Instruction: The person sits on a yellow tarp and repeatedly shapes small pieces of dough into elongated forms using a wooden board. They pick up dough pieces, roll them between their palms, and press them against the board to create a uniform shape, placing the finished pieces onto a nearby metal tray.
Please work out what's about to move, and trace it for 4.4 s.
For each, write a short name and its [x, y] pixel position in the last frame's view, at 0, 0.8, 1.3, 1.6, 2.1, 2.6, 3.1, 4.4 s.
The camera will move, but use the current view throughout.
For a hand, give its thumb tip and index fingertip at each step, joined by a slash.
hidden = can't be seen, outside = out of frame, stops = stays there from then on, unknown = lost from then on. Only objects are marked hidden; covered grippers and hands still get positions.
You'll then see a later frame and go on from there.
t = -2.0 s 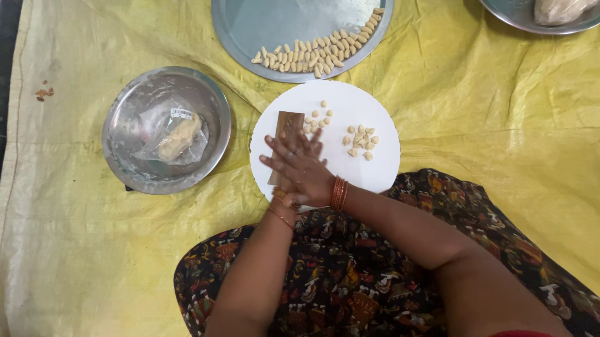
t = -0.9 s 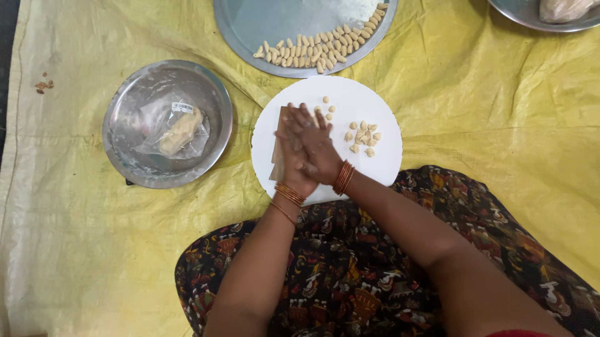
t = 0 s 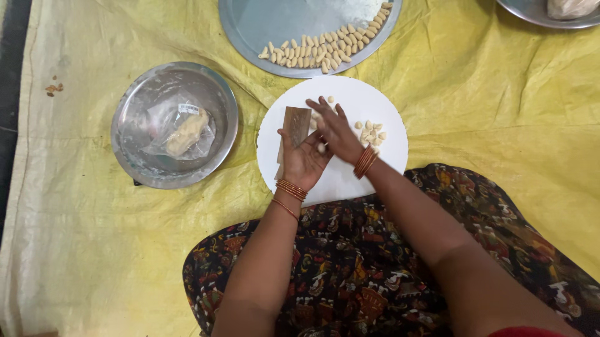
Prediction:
small dough ball: [322, 147] [329, 144] [327, 138] [326, 135] hidden hidden hidden hidden
left hand: [275, 125]/[329, 124] [285, 125]/[315, 127] [282, 126]/[310, 124] [284, 127]/[309, 124] [277, 127]/[311, 115] [282, 139]/[294, 120] [284, 147]/[301, 121] [283, 138]/[308, 119]
right hand: [313, 128]/[308, 106] [332, 152]/[332, 143] [360, 134]/[355, 130] [340, 141]/[343, 136] [290, 164]/[284, 128] [288, 170]/[281, 121] [290, 181]/[277, 129] [285, 181]/[275, 131]

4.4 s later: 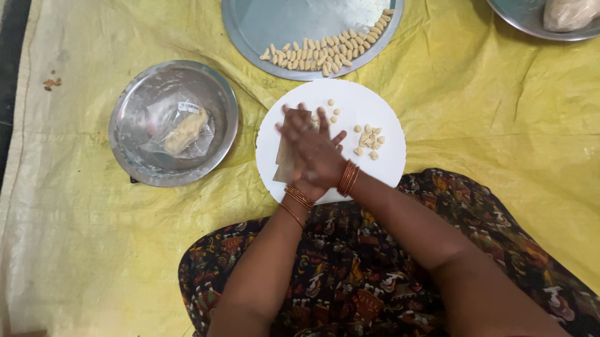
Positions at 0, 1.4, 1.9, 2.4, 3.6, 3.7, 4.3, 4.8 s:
left hand: [285, 137]/[311, 118] [294, 125]/[318, 115] [283, 124]/[316, 126] [287, 123]/[318, 124] [322, 136]/[323, 132] [323, 136]/[323, 132] [322, 137]/[319, 131] [327, 138]/[328, 133]
right hand: [287, 179]/[278, 130] [299, 143]/[294, 111] [331, 123]/[326, 116] [326, 142]/[321, 136] [329, 138]/[328, 132] [330, 138]/[329, 131] [327, 144]/[327, 134] [355, 121]/[356, 114]

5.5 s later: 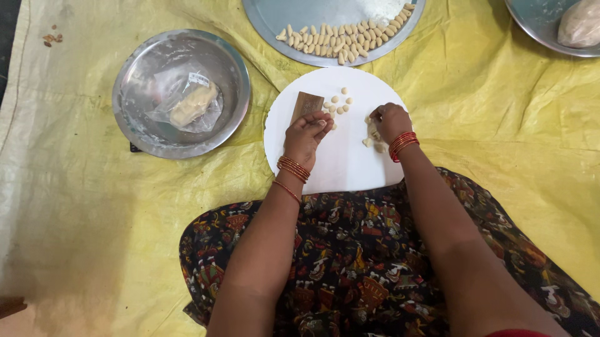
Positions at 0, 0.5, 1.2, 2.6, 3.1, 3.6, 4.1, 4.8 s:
small dough ball: [322, 123] [328, 124] hidden [303, 139] [301, 137] [300, 136] [299, 135] hidden
left hand: [323, 122]/[323, 115] [327, 124]/[329, 120] [329, 123]/[330, 118] [273, 103]/[300, 92] [255, 109]/[292, 87] [254, 111]/[293, 89] [250, 113]/[289, 90] [286, 105]/[303, 104]
right hand: [374, 118]/[373, 119] [369, 119]/[367, 117] [351, 138]/[348, 138] [306, 146]/[302, 136] [305, 179]/[298, 127] [312, 185]/[299, 134] [308, 159]/[299, 134] [354, 127]/[351, 119]

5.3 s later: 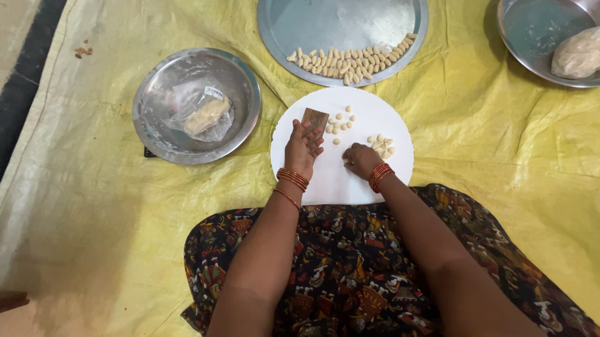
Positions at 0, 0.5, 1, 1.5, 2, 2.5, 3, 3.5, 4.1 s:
small dough ball: [347, 161] [307, 153] [314, 150] hidden hidden hidden hidden hidden hidden
left hand: [295, 122]/[311, 123] [287, 120]/[317, 115] [282, 118]/[319, 110] [289, 119]/[318, 114] [293, 129]/[320, 110] [307, 142]/[324, 123] [309, 140]/[323, 118] [297, 137]/[323, 118] [313, 143]/[327, 122]
right hand: [345, 165]/[344, 157] [313, 157]/[312, 147] [318, 152]/[320, 144] [316, 155]/[315, 149] [308, 182]/[297, 135] [306, 183]/[297, 134] [305, 178]/[301, 130] [312, 176]/[303, 127] [304, 186]/[293, 136]

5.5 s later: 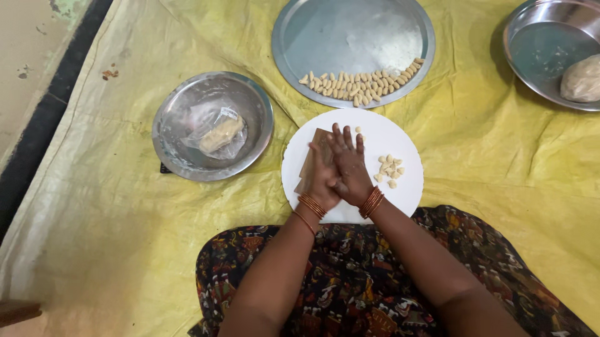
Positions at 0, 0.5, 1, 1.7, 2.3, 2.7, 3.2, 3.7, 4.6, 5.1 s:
left hand: [309, 145]/[346, 136] [306, 146]/[345, 143] [295, 144]/[333, 136] [339, 161]/[344, 153] [338, 159]/[344, 154] [341, 160]/[345, 157] [342, 156]/[348, 161] [342, 157]/[346, 164] [339, 152]/[346, 153] [335, 153]/[338, 151]
right hand: [323, 177]/[324, 135] [329, 172]/[330, 136] [319, 183]/[316, 144] [349, 147]/[347, 136] [350, 153]/[347, 144] [346, 160]/[344, 151] [346, 165]/[346, 154] [344, 165]/[343, 153] [360, 153]/[361, 145] [382, 155]/[380, 146]

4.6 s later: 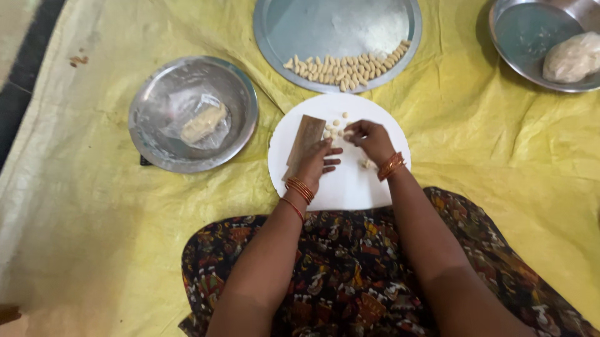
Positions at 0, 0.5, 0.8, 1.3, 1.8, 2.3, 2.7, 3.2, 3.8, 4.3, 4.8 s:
small dough ball: hidden hidden [360, 165] [315, 162] [315, 157] [315, 151] hidden hidden hidden hidden hidden
left hand: [328, 141]/[334, 142] [323, 143]/[326, 140] [317, 144]/[319, 141] [299, 132]/[318, 132] [306, 129]/[320, 124] [304, 127]/[321, 119] [288, 134]/[320, 117] [291, 141]/[310, 116] [291, 150]/[316, 126] [277, 146]/[312, 122] [292, 146]/[327, 123]
right hand: [348, 142]/[349, 134] [370, 144]/[368, 135] [365, 169]/[360, 162] [325, 160]/[322, 152] [327, 153]/[324, 144] [326, 141]/[322, 128] [299, 187]/[289, 140] [298, 187]/[289, 139] [293, 201]/[280, 151] [295, 198]/[285, 150] [301, 208]/[287, 159]

